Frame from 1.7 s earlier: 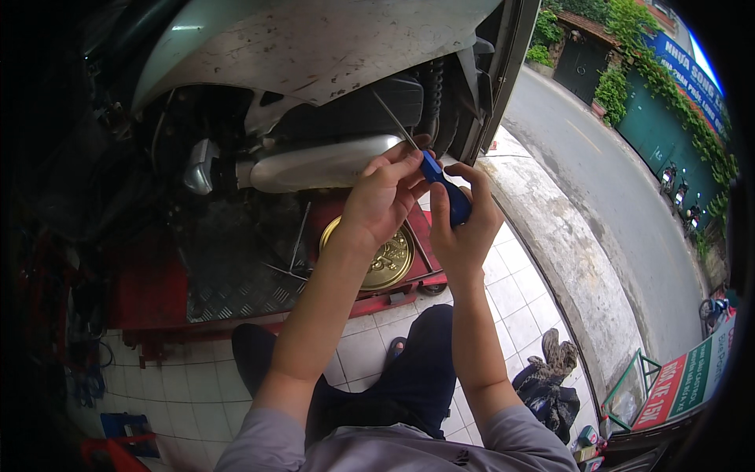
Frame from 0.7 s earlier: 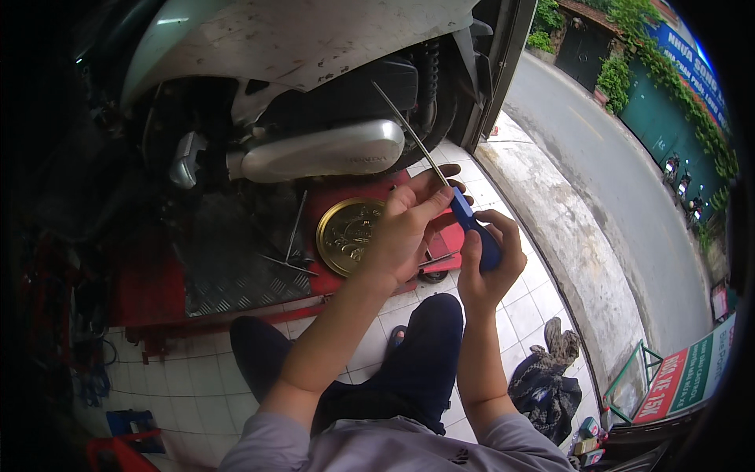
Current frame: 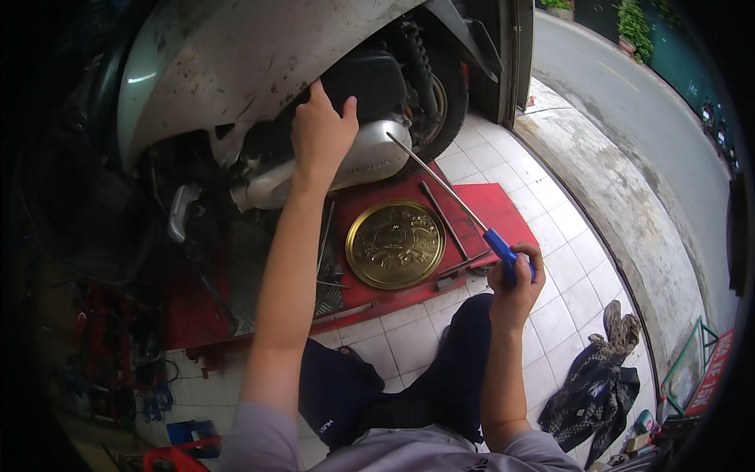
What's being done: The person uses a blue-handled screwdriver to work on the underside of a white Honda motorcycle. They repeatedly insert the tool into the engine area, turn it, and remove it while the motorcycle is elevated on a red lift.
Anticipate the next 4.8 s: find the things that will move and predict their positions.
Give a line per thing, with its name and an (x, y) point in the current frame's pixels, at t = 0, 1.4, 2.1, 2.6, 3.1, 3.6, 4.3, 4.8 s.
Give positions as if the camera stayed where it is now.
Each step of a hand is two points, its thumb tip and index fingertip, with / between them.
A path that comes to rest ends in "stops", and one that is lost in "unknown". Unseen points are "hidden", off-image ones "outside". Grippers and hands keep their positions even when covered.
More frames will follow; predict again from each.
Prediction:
blue-handled screwdriver: (490, 236) (396, 156) (388, 170) (379, 162) (373, 166) (389, 141) (382, 128) (390, 127)
left hand: (351, 101)/(316, 77) (354, 109)/(328, 78) (354, 106)/(326, 82) (353, 107)/(327, 81) (352, 109)/(330, 83) (355, 108)/(325, 79) (362, 105)/(327, 80) (362, 102)/(332, 82)
right hand: (521, 254)/(512, 249) (416, 189)/(425, 176) (405, 205)/(410, 193) (398, 196)/(402, 185) (388, 201)/(393, 191) (413, 185)/(409, 164) (409, 159)/(425, 126) (415, 163)/(433, 144)

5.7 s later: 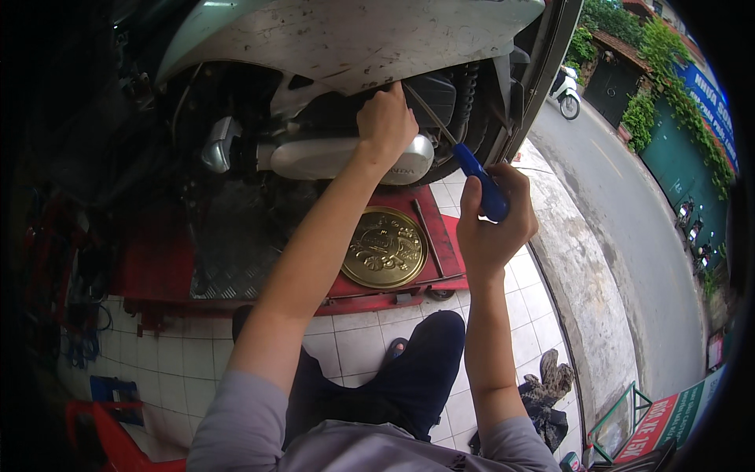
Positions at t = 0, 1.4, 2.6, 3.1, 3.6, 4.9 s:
blue-handled screwdriver: (460, 150) (465, 147) (456, 154) (457, 159) (452, 174) (419, 330)
left hand: (410, 112)/(392, 88) (410, 112)/(393, 86) (407, 110)/(392, 86) (403, 110)/(394, 91) (410, 114)/(395, 87) (358, 270)/(357, 263)
right hand: (474, 176)/(493, 169) (480, 177)/(495, 170) (468, 182)/(483, 173) (471, 186)/(480, 174) (455, 210)/(469, 196) (435, 344)/(437, 339)

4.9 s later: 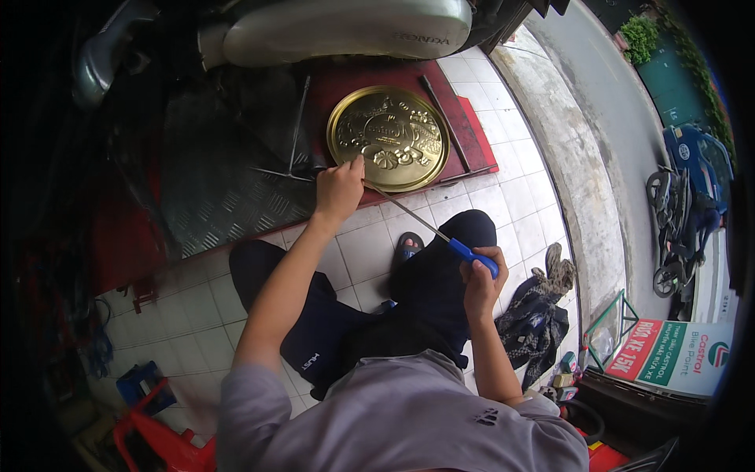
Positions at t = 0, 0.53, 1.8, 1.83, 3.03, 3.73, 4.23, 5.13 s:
blue-handled screwdriver: (454, 244) (498, 226) (585, 67) (585, 66) (582, 69) (586, 68) (585, 68) (608, 69)
left hand: (364, 170)/(360, 160) (366, 167)/(363, 163) (390, 185)/(395, 175) (389, 186)/(395, 176) (495, 94)/(498, 79) (597, 57)/(585, 73) (596, 57)/(583, 72) (613, 51)/(607, 62)
right hand: (475, 261)/(476, 255) (522, 251)/(523, 243) (595, 107)/(600, 107) (594, 108)/(600, 107) (592, 108)/(600, 108) (590, 108)/(601, 108) (589, 108)/(602, 108) (623, 89)/(630, 100)

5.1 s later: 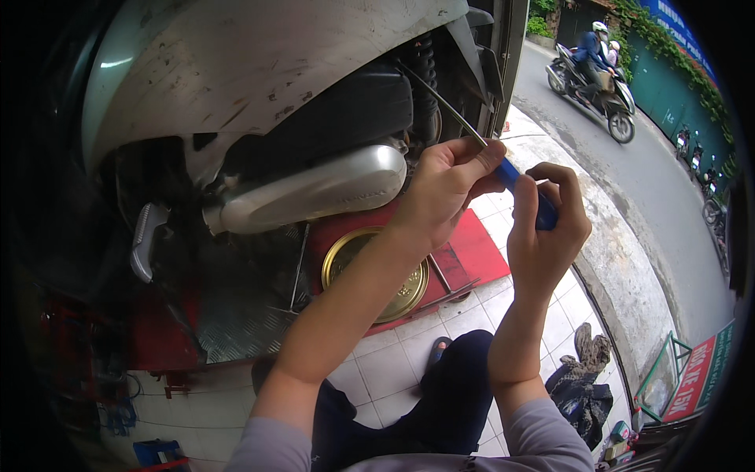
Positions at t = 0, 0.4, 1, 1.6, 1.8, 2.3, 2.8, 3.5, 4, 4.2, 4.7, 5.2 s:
blue-handled screwdriver: (500, 164) (509, 136) (515, 135) (517, 135) (509, 130) (508, 135) (510, 131) (518, 139) (515, 139) (506, 134) (514, 138) (515, 135)
left hand: (498, 141)/(506, 153) (498, 108)/(521, 133) (505, 120)/(517, 128) (511, 117)/(526, 129) (503, 113)/(521, 121) (498, 111)/(514, 121) (495, 110)/(514, 116) (502, 120)/(518, 125) (505, 118)/(521, 129) (498, 112)/(514, 123) (508, 117)/(520, 123) (503, 117)/(516, 122)
right hand: (519, 176)/(534, 181) (527, 135)/(542, 148) (548, 182)/(553, 161) (542, 175)/(564, 155) (546, 180)/(561, 158) (543, 184)/(560, 158) (544, 179)/(566, 157) (540, 186)/(556, 158) (543, 193)/(564, 151) (530, 188)/(562, 161) (547, 189)/(573, 164) (545, 196)/(566, 176)

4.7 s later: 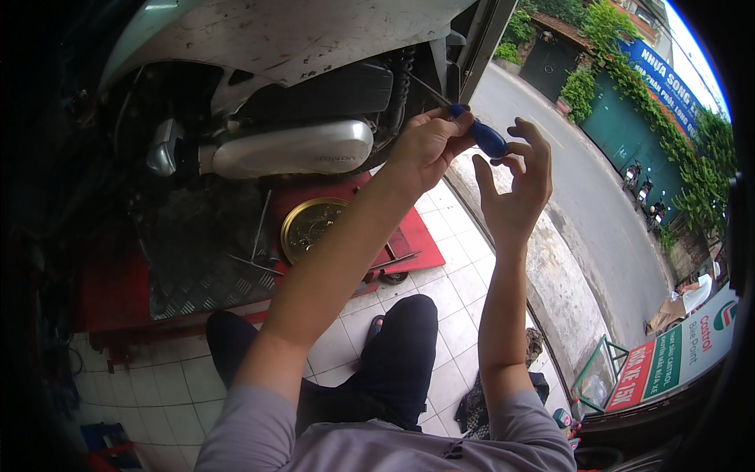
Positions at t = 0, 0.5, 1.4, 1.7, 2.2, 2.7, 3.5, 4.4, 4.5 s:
left hand: (463, 107)/(470, 113) (460, 107)/(468, 113) (444, 117)/(456, 111) (439, 110)/(452, 110) (441, 113)/(452, 112) (457, 113)/(466, 118) (447, 107)/(456, 115) (442, 111)/(453, 114) (444, 116)/(454, 118)
right hand: (484, 150)/(502, 135) (483, 155)/(496, 141) (463, 150)/(486, 141) (468, 154)/(493, 132) (463, 160)/(505, 123) (476, 156)/(492, 138) (474, 161)/(487, 136) (470, 154)/(492, 133) (463, 156)/(486, 132)

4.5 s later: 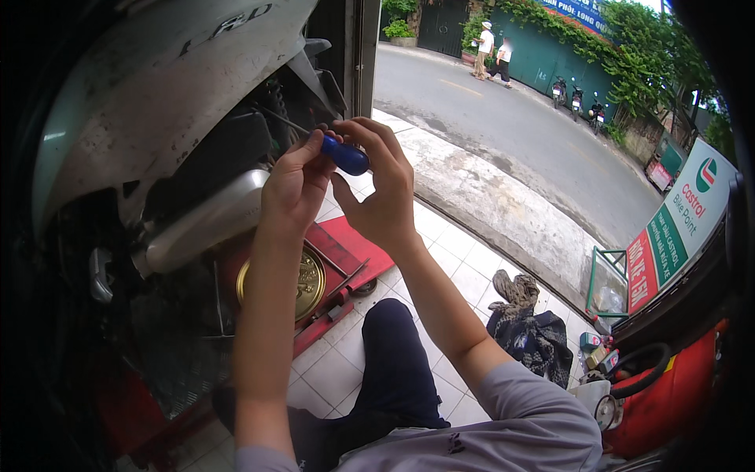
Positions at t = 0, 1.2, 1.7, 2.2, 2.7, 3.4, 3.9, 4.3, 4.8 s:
blue-handled screwdriver: (323, 143) (318, 138) (322, 140) (328, 144) (331, 152) (339, 147) (340, 145) (341, 150) (380, 277)
left hand: (312, 135)/(323, 132) (312, 132)/(325, 127) (318, 143)/(330, 135) (288, 94)/(264, 97) (288, 96)/(261, 104) (295, 96)/(259, 101) (293, 97)/(258, 102) (295, 97)/(263, 100) (296, 222)/(293, 211)
right hand: (338, 168)/(346, 136) (346, 176)/(354, 145) (342, 165)/(352, 147) (353, 166)/(360, 150) (350, 163)/(363, 157) (359, 156)/(373, 146) (364, 157)/(373, 149) (367, 166)/(372, 158) (408, 292)/(411, 281)

